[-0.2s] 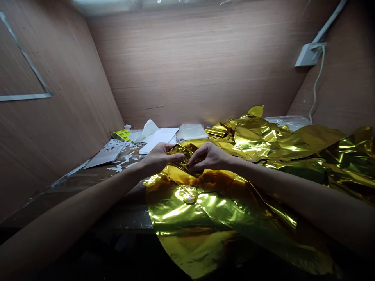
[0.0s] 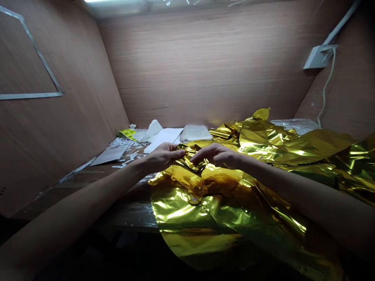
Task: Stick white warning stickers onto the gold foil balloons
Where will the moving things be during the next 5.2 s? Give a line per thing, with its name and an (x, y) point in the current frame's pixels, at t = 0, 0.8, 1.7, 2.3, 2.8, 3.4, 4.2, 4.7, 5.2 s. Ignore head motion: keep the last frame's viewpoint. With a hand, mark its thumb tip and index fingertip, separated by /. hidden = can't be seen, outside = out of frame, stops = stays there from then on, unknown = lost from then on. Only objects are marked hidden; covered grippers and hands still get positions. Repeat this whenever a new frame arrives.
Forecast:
folded gold foil balloon: (189, 158) (186, 153) (190, 152) (204, 139) (206, 129) (198, 147) (189, 167) (187, 161) (187, 161)
white printed insert card: (165, 139) (166, 140) (144, 104) (175, 131) (187, 139) (189, 130) (189, 152) stops
left hand: (188, 153)/(189, 155) (164, 158)/(162, 152) (126, 113)/(123, 115) (174, 144)/(174, 147) (183, 163)/(180, 169) (184, 157)/(181, 160) (194, 180)/(194, 164) (185, 170)/(188, 157) (187, 166)/(187, 155)
right hand: (205, 167)/(192, 161) (199, 161)/(189, 159) (201, 163)/(188, 160) (207, 139)/(209, 148) (209, 128)/(210, 133) unknown

